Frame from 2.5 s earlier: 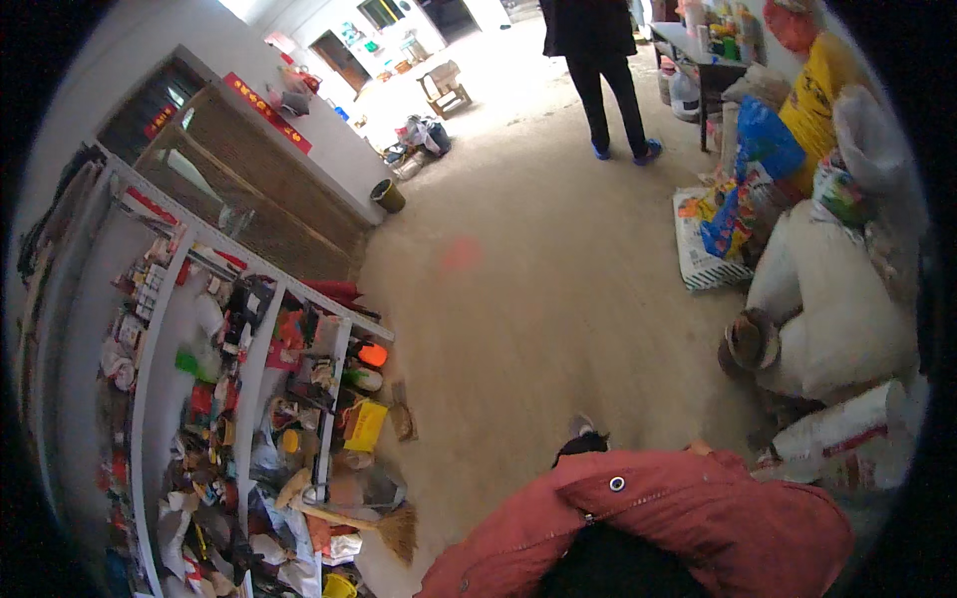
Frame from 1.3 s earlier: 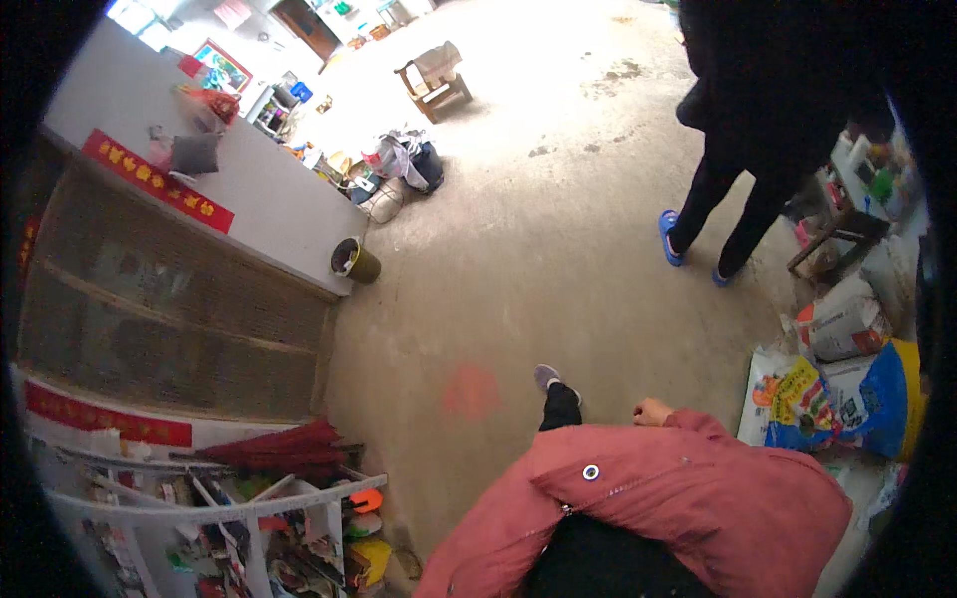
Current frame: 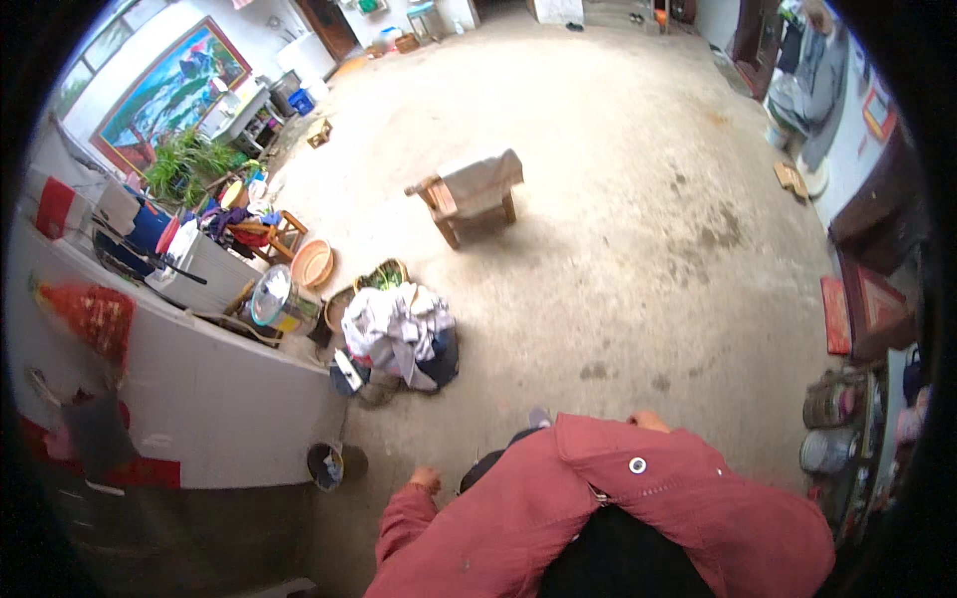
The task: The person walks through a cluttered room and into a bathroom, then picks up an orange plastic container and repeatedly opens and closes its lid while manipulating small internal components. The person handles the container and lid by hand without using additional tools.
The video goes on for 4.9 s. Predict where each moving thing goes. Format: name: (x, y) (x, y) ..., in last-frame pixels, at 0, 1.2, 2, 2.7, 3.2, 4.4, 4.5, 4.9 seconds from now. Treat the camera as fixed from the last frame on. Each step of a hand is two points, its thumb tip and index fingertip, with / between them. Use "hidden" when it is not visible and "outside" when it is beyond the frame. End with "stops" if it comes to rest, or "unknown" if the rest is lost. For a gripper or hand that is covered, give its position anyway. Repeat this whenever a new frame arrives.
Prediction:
left hand: (440, 471)/(439, 478) (467, 186)/(471, 198) (459, 167)/(451, 181) (373, 114)/(367, 123) (347, 140)/(347, 148) (300, 110)/(300, 114) stops
right hand: (626, 429)/(629, 425) (607, 153)/(611, 159) (527, 84)/(530, 88) (441, 70)/(444, 74) (388, 68)/(390, 71) (333, 65)/(335, 67) (330, 66)/(332, 68) (319, 66)/(321, 68)

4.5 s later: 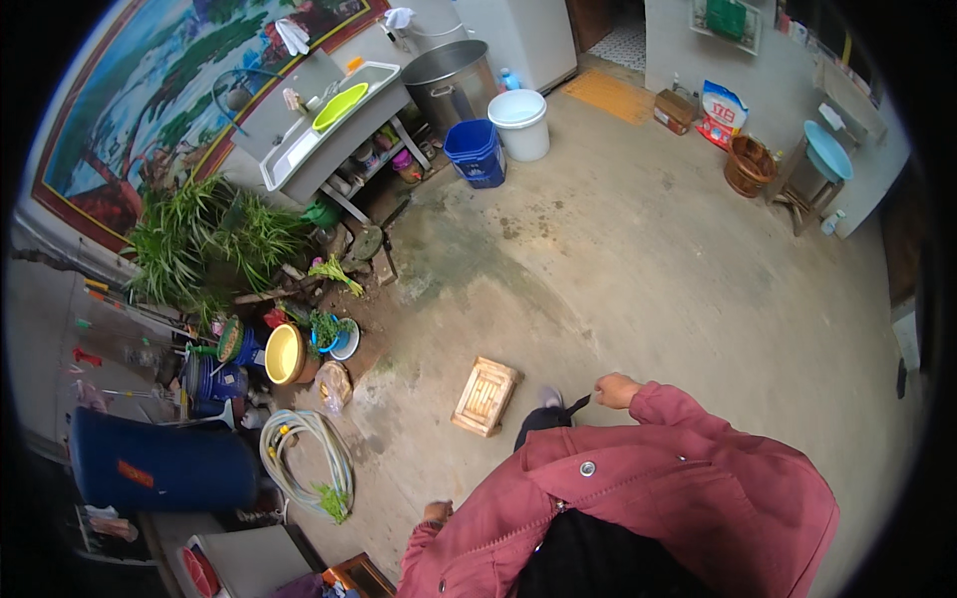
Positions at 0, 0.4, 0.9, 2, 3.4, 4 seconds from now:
left hand: (458, 509)/(457, 502) (443, 416)/(443, 412) (411, 290)/(414, 295) (393, 255)/(394, 259) (637, 238)/(634, 237) (745, 372)/(742, 371)
right hand: (597, 400)/(598, 393) (564, 298)/(567, 296) (518, 210)/(522, 213) (489, 186)/(493, 189) (604, 325)/(610, 328) (648, 465)/(644, 469)

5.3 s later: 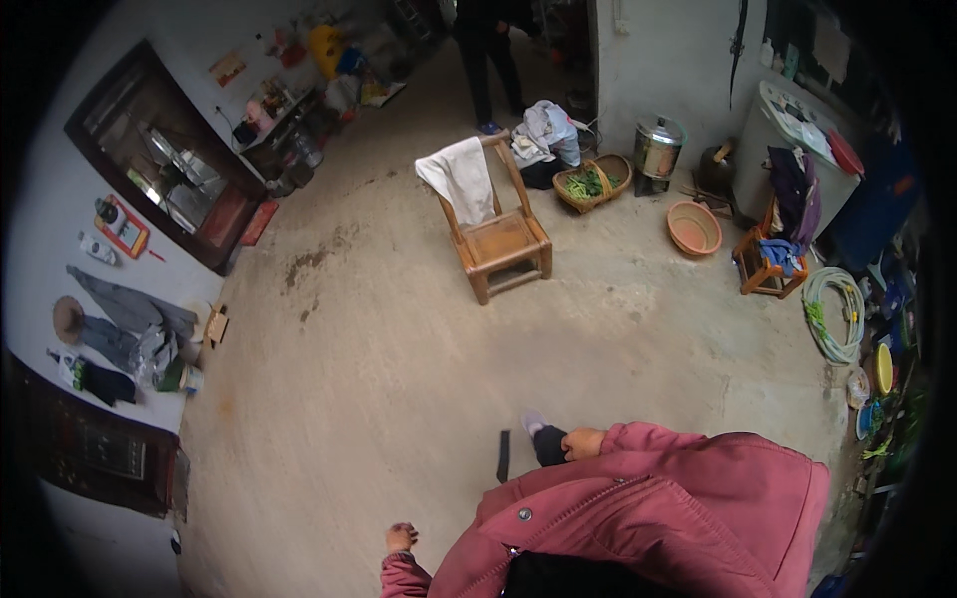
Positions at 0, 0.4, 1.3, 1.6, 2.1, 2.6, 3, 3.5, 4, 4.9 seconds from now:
left hand: (406, 525)/(409, 524) (376, 443)/(380, 445) (305, 210)/(308, 211) (312, 215)/(313, 218) (332, 168)/(330, 170) (376, 101)/(377, 105) (401, 90)/(400, 93) (457, 30)/(458, 32) (492, 1)/(494, 3) outside
right hand: (566, 460)/(564, 451) (464, 315)/(465, 314) (395, 183)/(399, 185) (387, 147)/(390, 149) (392, 116)/(396, 118) (420, 86)/(423, 88) (442, 71)/(445, 73) (470, 54)/(474, 58) (515, 17)/(517, 19) outside

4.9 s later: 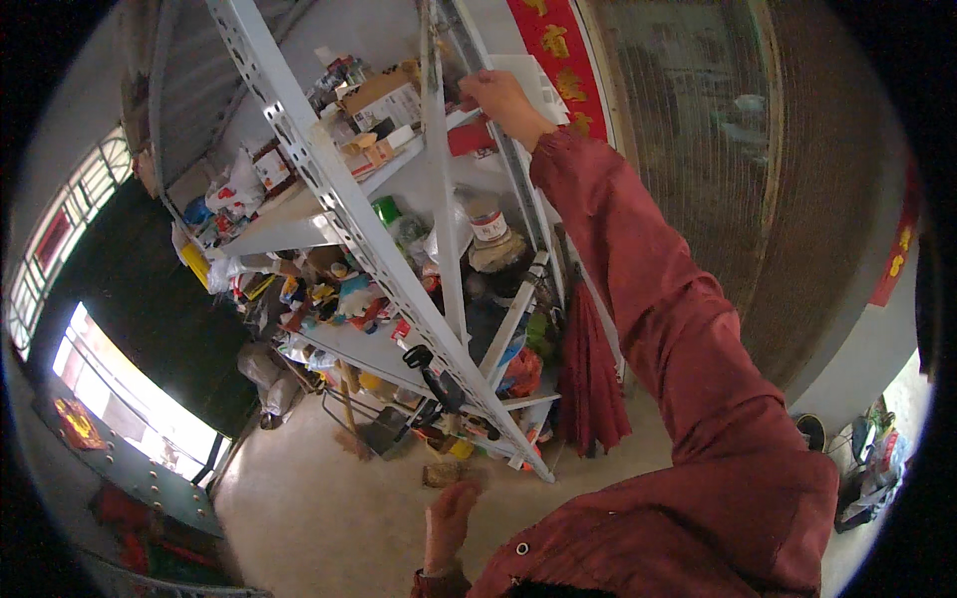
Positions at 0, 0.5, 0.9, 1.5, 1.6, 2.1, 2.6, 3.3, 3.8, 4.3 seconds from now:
thin metal wire: hidden hidden hidden hidden (550, 376) (702, 417) (820, 547) hidden hidden hidden
left hand: (470, 493)/(475, 486) (476, 488)/(479, 483) (482, 486)/(484, 481) (511, 440)/(521, 440) (518, 410)/(530, 404) (688, 448)/(699, 447) unknown
right hand: (463, 83)/(460, 93) (439, 80)/(444, 84) (431, 80)/(439, 87) (543, 326)/(546, 332) (563, 385)/(566, 389) (663, 537)/(663, 539) outside unknown

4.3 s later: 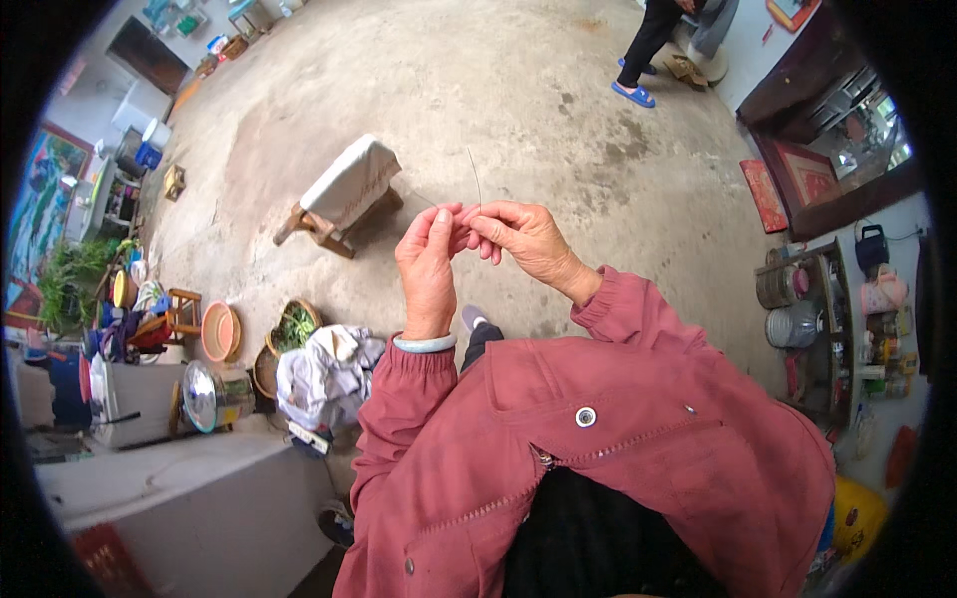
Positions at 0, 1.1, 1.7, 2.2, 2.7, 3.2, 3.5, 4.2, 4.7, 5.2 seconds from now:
thin metal wire: (473, 206) outside outside (282, 12) (217, 48) (187, 62) (173, 77) (153, 93) (150, 89) (147, 87)
left hand: (441, 212)/(455, 204) outside/(394, 2) outside (271, 15)/(274, 13) (206, 53)/(208, 52) (180, 64)/(181, 67) (167, 79)/(170, 81) (148, 95)/(151, 94) (148, 90)/(150, 89) (145, 88)/(147, 86)
right hand: (481, 223)/(466, 223) outside/(399, 6) outside (289, 11)/(287, 10) (222, 45)/(223, 43) (192, 60)/(193, 58) (179, 71)/(178, 71) (156, 90)/(156, 88) (154, 85)/(153, 85) (149, 85)/(149, 85)

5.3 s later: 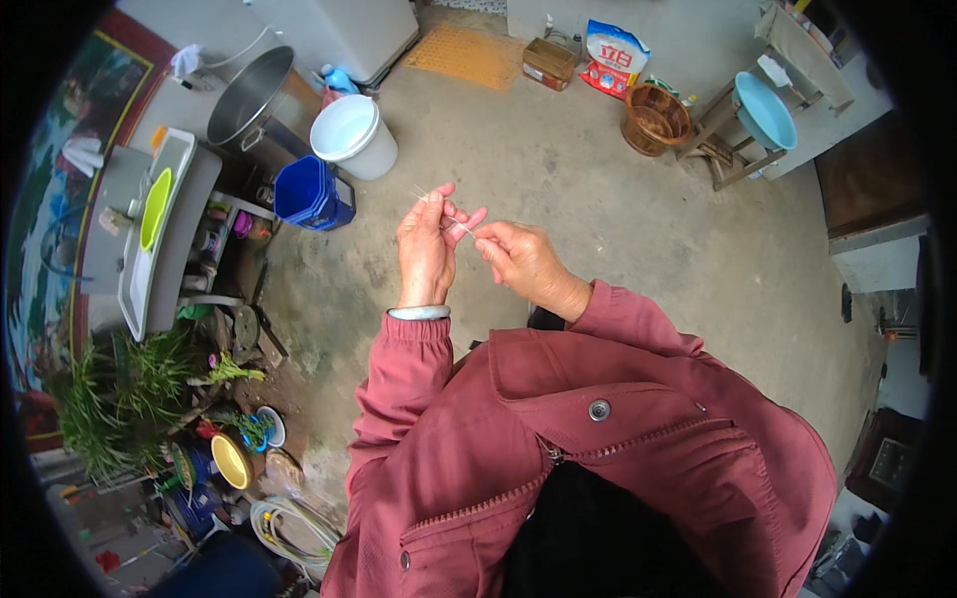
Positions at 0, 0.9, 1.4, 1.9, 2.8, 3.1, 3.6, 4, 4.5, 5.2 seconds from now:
thin metal wire: (453, 221) (394, 6) outside outside outside outside outside outside outside outside
left hand: (434, 194)/(451, 188) outside outside outside outside outside outside outside outside outside
right hand: (481, 244)/(478, 240) (406, 7)/(406, 6) outside outside outside outside outside outside outside outside

